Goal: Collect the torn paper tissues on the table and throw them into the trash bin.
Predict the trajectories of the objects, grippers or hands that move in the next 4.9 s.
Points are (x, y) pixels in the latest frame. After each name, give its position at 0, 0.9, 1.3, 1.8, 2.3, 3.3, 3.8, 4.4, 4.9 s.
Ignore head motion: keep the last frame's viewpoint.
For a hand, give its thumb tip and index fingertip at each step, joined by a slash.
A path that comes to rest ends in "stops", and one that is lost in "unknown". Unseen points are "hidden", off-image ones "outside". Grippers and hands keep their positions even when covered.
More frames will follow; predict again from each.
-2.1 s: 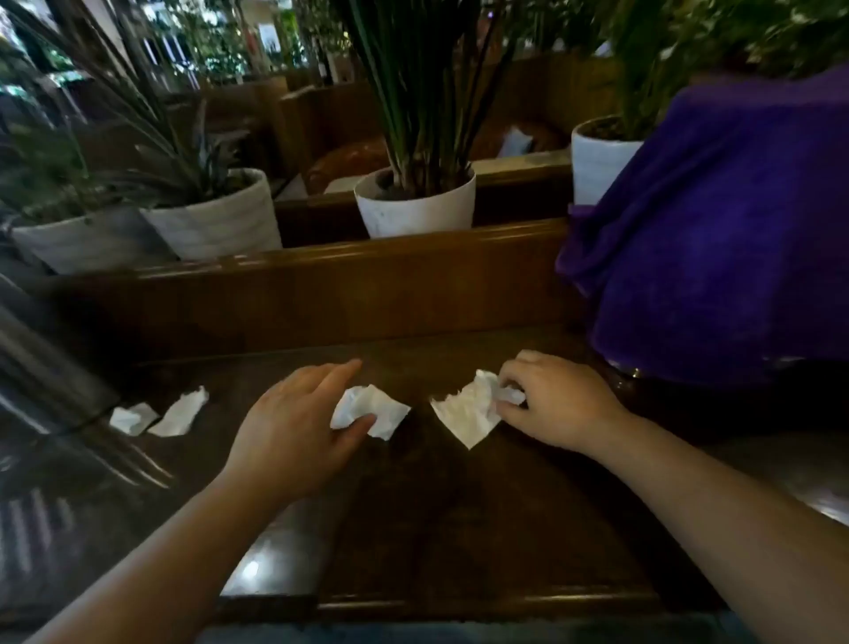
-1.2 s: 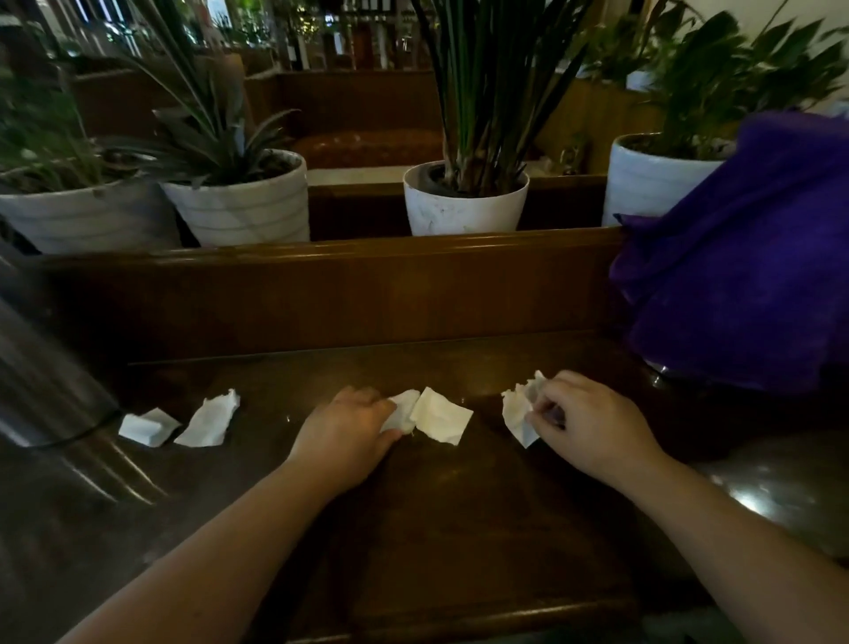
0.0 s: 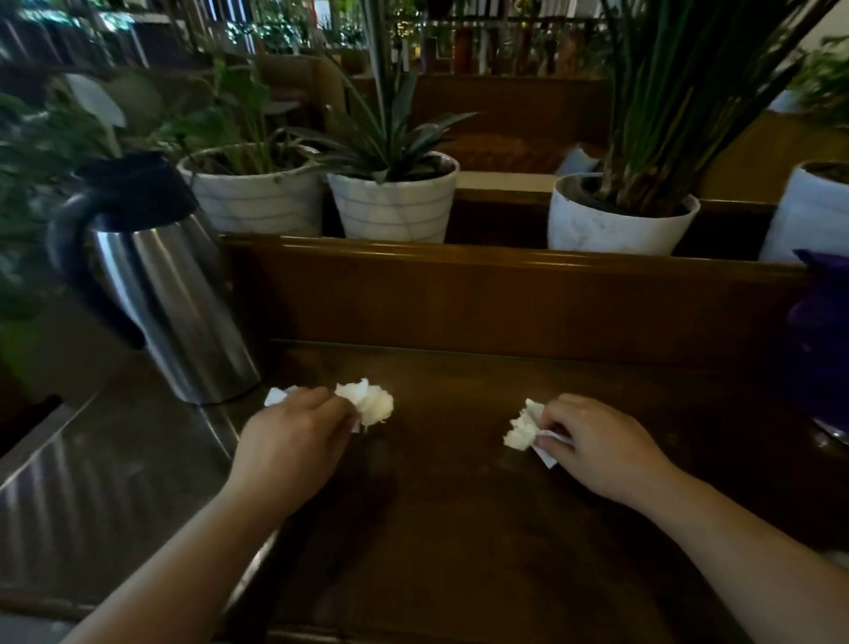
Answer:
torn white paper tissue: (529, 430) (343, 372) (329, 389) (511, 427) outside outside outside hidden hidden
torn white paper tissue: (370, 404) (298, 410) (280, 401) (474, 413) outside outside outside outside hidden
left hand: (352, 428)/(354, 418) (277, 416)/(282, 412) (257, 412)/(263, 402) (461, 427)/(456, 421) outside outside outside outside outside
right hand: (530, 440)/(537, 435) (346, 381)/(354, 377) (324, 415)/(335, 401) (503, 443)/(514, 438) outside outside outside outside outside

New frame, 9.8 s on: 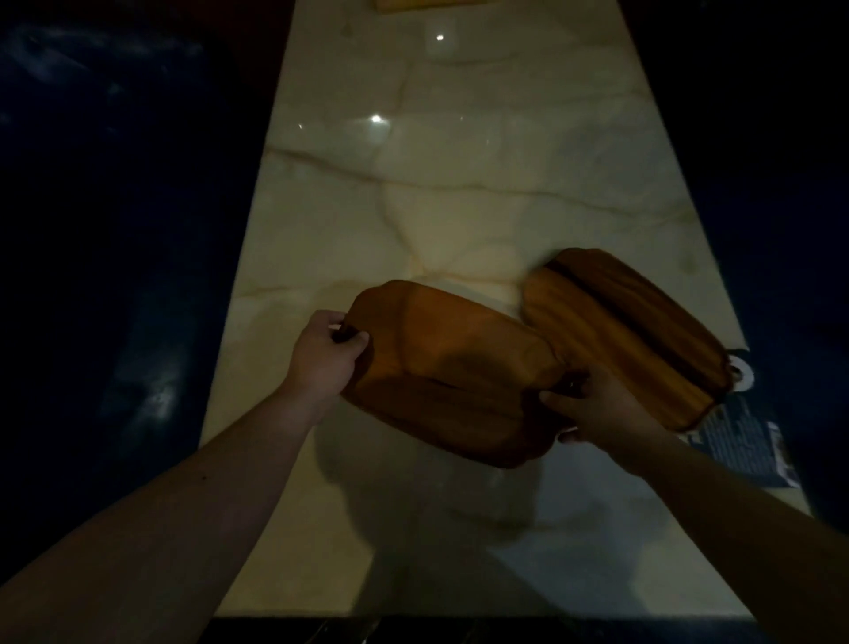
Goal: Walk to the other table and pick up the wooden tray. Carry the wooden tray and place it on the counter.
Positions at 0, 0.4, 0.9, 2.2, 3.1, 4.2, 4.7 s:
plain brown wooden tray: (454, 373) (573, 354) (623, 335) (623, 338) (600, 351) hidden hidden
left hand: (364, 327)/(349, 317) (499, 301)/(493, 276) (559, 278)/(550, 245) (575, 257)/(545, 255) (490, 344)/(488, 335) unknown
right hand: (538, 399)/(557, 373) (661, 399)/(678, 380) (706, 394)/(723, 386) (718, 409)/(712, 414) (716, 333)/(706, 333) unknown

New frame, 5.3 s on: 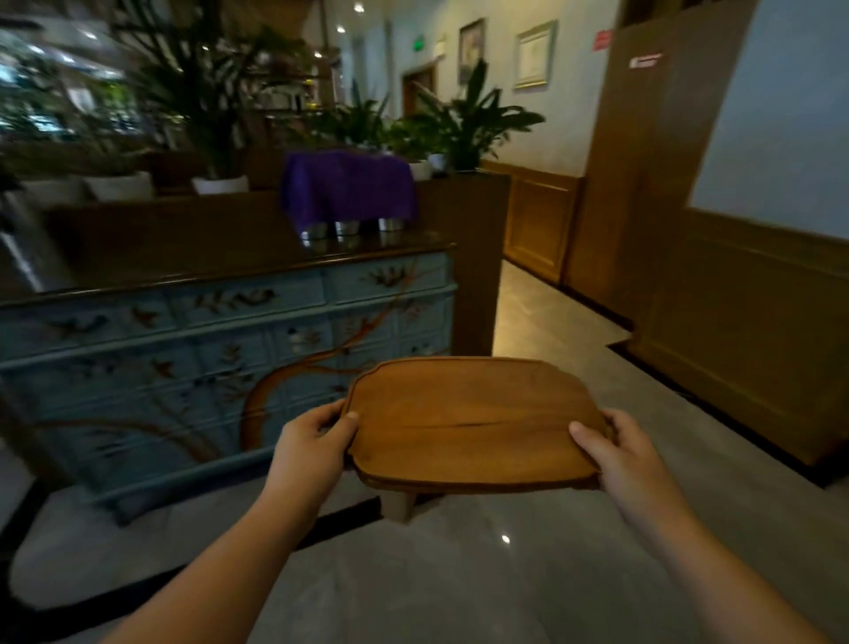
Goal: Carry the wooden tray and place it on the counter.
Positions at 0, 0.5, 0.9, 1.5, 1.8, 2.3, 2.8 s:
plain brown wooden tray: (475, 422) (302, 302) (280, 276) (233, 249) (217, 239) (218, 242) (223, 244)
dark-striped wooden tray: (475, 489) (302, 341) (284, 302) (237, 270) (220, 258) stops
left hand: (352, 408)/(355, 396) (215, 298)/(219, 292) (214, 278)/(216, 273) (176, 248)/(173, 249) (166, 240)/(164, 241) (175, 244)/(174, 246) (182, 245)/(179, 245)
right hand: (571, 417)/(578, 404) (362, 294)/(373, 292) (325, 266)/(331, 268) (270, 241)/(275, 244) (249, 230)/(257, 233) (244, 233)/(257, 237) (249, 233)/(264, 236)

